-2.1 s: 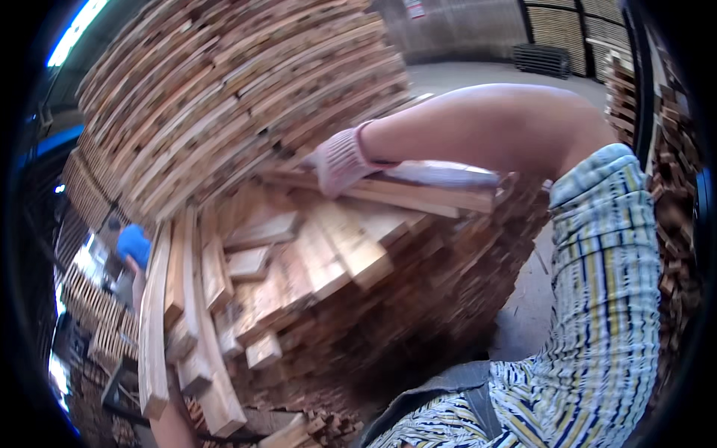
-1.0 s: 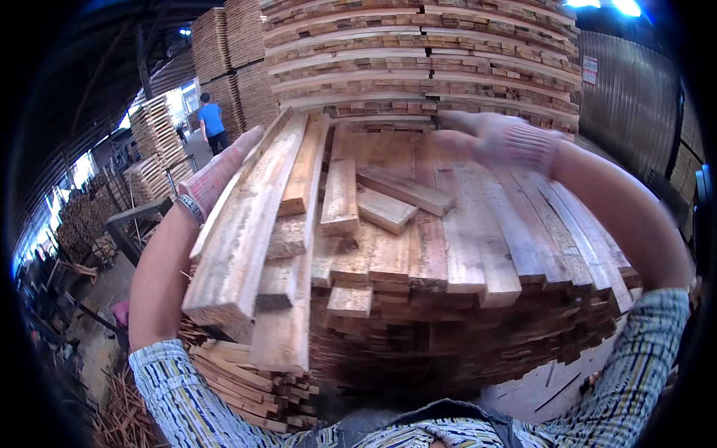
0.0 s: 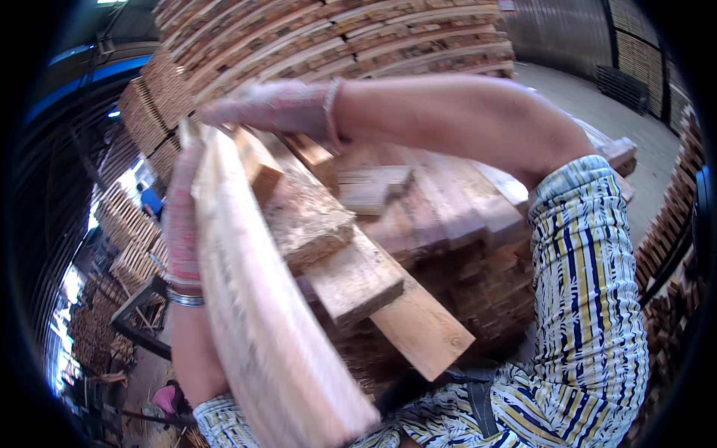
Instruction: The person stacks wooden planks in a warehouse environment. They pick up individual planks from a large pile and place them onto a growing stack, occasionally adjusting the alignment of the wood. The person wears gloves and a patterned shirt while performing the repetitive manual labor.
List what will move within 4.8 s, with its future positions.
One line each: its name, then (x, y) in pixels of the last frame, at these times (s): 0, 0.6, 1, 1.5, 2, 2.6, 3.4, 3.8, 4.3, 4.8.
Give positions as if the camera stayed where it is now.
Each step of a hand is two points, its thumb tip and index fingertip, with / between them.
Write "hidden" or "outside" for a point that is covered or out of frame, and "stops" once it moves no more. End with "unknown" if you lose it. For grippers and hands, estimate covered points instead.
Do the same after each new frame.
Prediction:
bundle of wooden planks: (286, 246) (365, 21) (378, 60) (370, 103) (376, 112) (376, 125) (393, 125) (383, 106) (383, 121) (383, 132)
pair of pale planks: hidden hidden hidden (486, 37) (593, 135) (565, 136) (567, 126) (536, 134) hidden hidden
left hand: (167, 141)/(214, 120) outside (347, 12)/(363, 27) (321, 67)/(334, 75) (339, 57)/(346, 74) (338, 79)/(354, 90) (343, 84)/(357, 87) (343, 81)/(357, 81) (333, 69)/(359, 88) (360, 77)/(361, 89)
right hand: (196, 119)/(218, 132) outside (379, 15)/(377, 14) outside (561, 119)/(552, 93) (522, 104)/(510, 94) (505, 94)/(506, 77) (390, 50)/(390, 68) (383, 78)/(385, 84) (367, 76)/(372, 91)

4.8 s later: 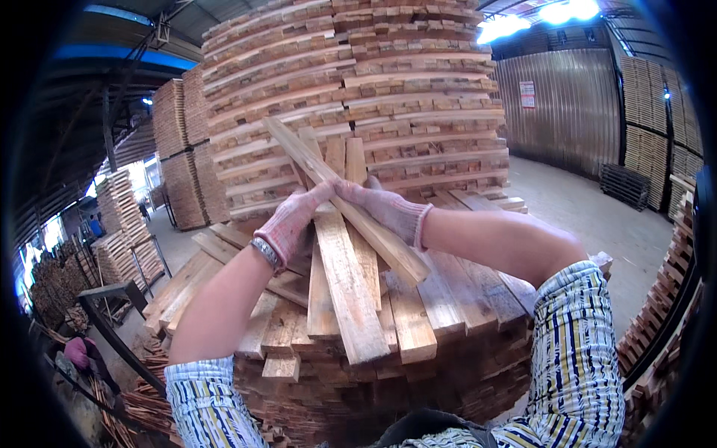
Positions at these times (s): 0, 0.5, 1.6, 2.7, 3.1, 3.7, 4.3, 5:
bundle of wooden planks: (345, 230) (359, 176) hidden hidden hidden hidden hidden hidden
thick pale plank: hidden hidden (304, 245) (293, 255) (316, 263) (354, 254) (365, 256) (318, 251)
handful of wooden planks: hidden hidden (545, 181) (550, 254) (559, 257) hidden hidden hidden
narrow pale plank: hidden hidden (389, 241) (389, 241) (389, 241) (423, 245) (415, 246) (573, 224)
left hand: (333, 176)/(338, 184) (342, 112)/(329, 83) (308, 198)/(320, 202) (313, 224)/(323, 229) (322, 215)/(330, 227) (316, 202)/(323, 215) (324, 204)/(334, 217) (305, 200)/(316, 219)
right hand: (338, 177)/(349, 187) (352, 119)/(386, 67) (526, 200)/(521, 151) (519, 219)/(521, 218) (534, 222)/(531, 221) (384, 231)/(392, 225) (362, 242)/(351, 213) (561, 216)/(551, 206)

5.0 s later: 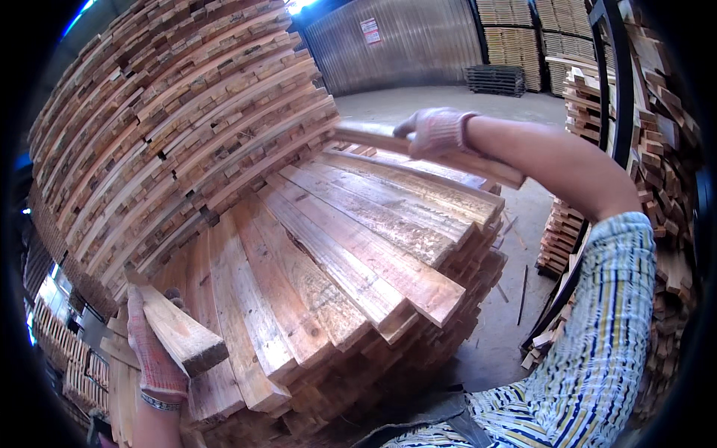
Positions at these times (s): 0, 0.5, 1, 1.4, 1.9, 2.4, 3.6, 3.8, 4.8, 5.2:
thick pale plank: (170, 323) (168, 321) (152, 325) (170, 327) (190, 319) (189, 298) (193, 336) (190, 339) (199, 337) (199, 338)
long reddish plank: (364, 246) (364, 246) (364, 246) (364, 246) (338, 232) (367, 157) (267, 329) stops
rough-grained plank: (381, 207) (381, 207) (381, 207) (381, 207) (381, 207) (381, 207) (374, 214) (381, 211) (371, 209) (364, 222)
left hand: (129, 285)/(154, 291) (128, 289)/(156, 295) (129, 297)/(145, 285) (132, 283)/(157, 287) (139, 280)/(162, 284) (140, 275)/(161, 277) (138, 274)/(178, 284) (139, 272)/(181, 285) (144, 276)/(171, 280) (144, 277)/(180, 286)
right hand: (413, 148)/(398, 141) (407, 154)/(405, 146) (439, 144)/(440, 117) (431, 188)/(432, 160) (379, 339)/(372, 264) (479, 132)/(443, 120) (338, 187)/(359, 164) (330, 184)/(355, 170) (326, 201)/(328, 192) (326, 216)/(340, 207)

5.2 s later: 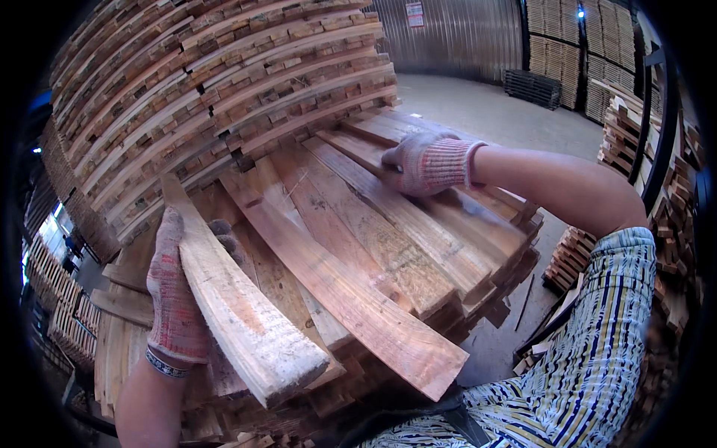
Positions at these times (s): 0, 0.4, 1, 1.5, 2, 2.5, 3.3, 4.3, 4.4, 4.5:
thick pale plank: (230, 291) (235, 291) (232, 294) (223, 284) (228, 290) (185, 292) (237, 278) hidden hidden hidden
rough-grained plank: (426, 190) (440, 167) (444, 166) (435, 176) (425, 181) (440, 184) hidden hidden hidden hidden
left hand: (173, 209)/(213, 227) (173, 206)/(209, 221) (170, 202)/(222, 227) (171, 207)/(209, 222) (172, 218)/(204, 229) (153, 218)/(201, 226) (172, 208)/(193, 214) outside outside outside
right hand: (390, 176)/(400, 171) (401, 141)/(414, 117) (401, 151)/(413, 142) (389, 167)/(391, 149) (382, 161)/(389, 147) (503, 151)/(490, 122) (453, 279)/(448, 225) (479, 314)/(446, 278) (467, 349)/(433, 320) (417, 429)/(391, 415)

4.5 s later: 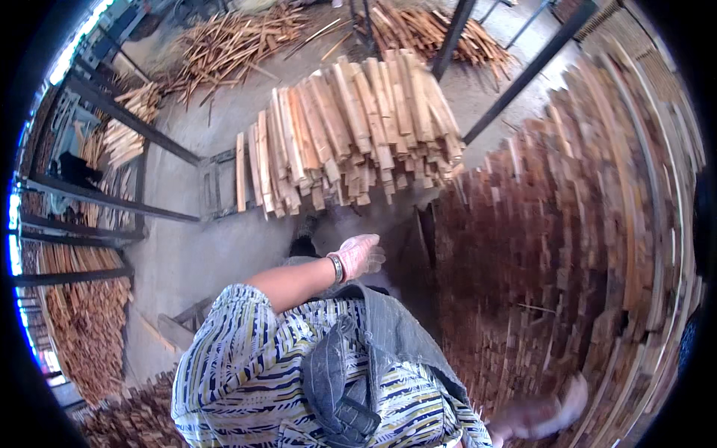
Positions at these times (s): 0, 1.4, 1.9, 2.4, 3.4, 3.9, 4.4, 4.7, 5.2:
bundle of orange and pale planks: hidden (286, 135) (295, 202) (291, 152) (646, 369) hidden (673, 336) (671, 338) (676, 329)
left hand: (376, 237)/(381, 241) (280, 143)/(284, 149) (279, 214)/(286, 216) (273, 171)/(278, 174) (615, 348)/(632, 292) unknown
right hand: (560, 390)/(569, 366) (291, 137)/(295, 149) (304, 198)/(309, 214) (281, 158)/(296, 161) (521, 433)/(589, 432) unknown

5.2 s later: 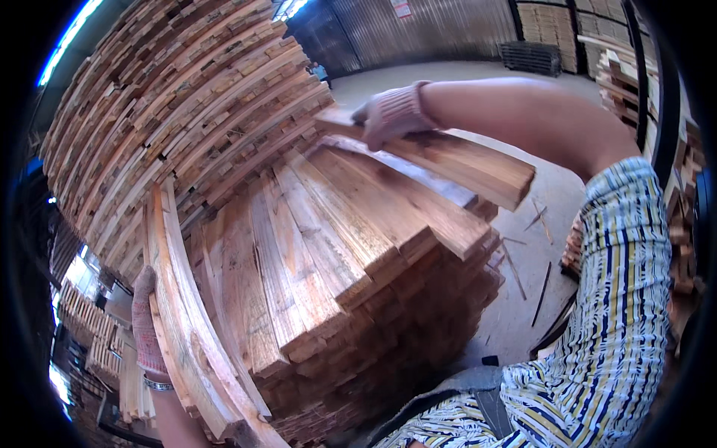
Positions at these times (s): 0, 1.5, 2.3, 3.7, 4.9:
bundle of orange and pale planks: (190, 325) (217, 307) (253, 261) (142, 310) (164, 388)
pair of tan planks: (431, 151) (402, 170) (402, 170) hidden hidden
pair of narrow planks: hidden hidden (301, 224) (214, 262) (269, 261)
left hand: (143, 276)/(163, 270) (153, 256)/(176, 258) (211, 217)/(226, 221) (90, 269)/(116, 264) (145, 364)/(130, 315)
right hand: (376, 155)/(366, 141) (312, 105)/(310, 92) (250, 215)/(243, 183) (183, 266)/(205, 244) (217, 265)/(225, 222)

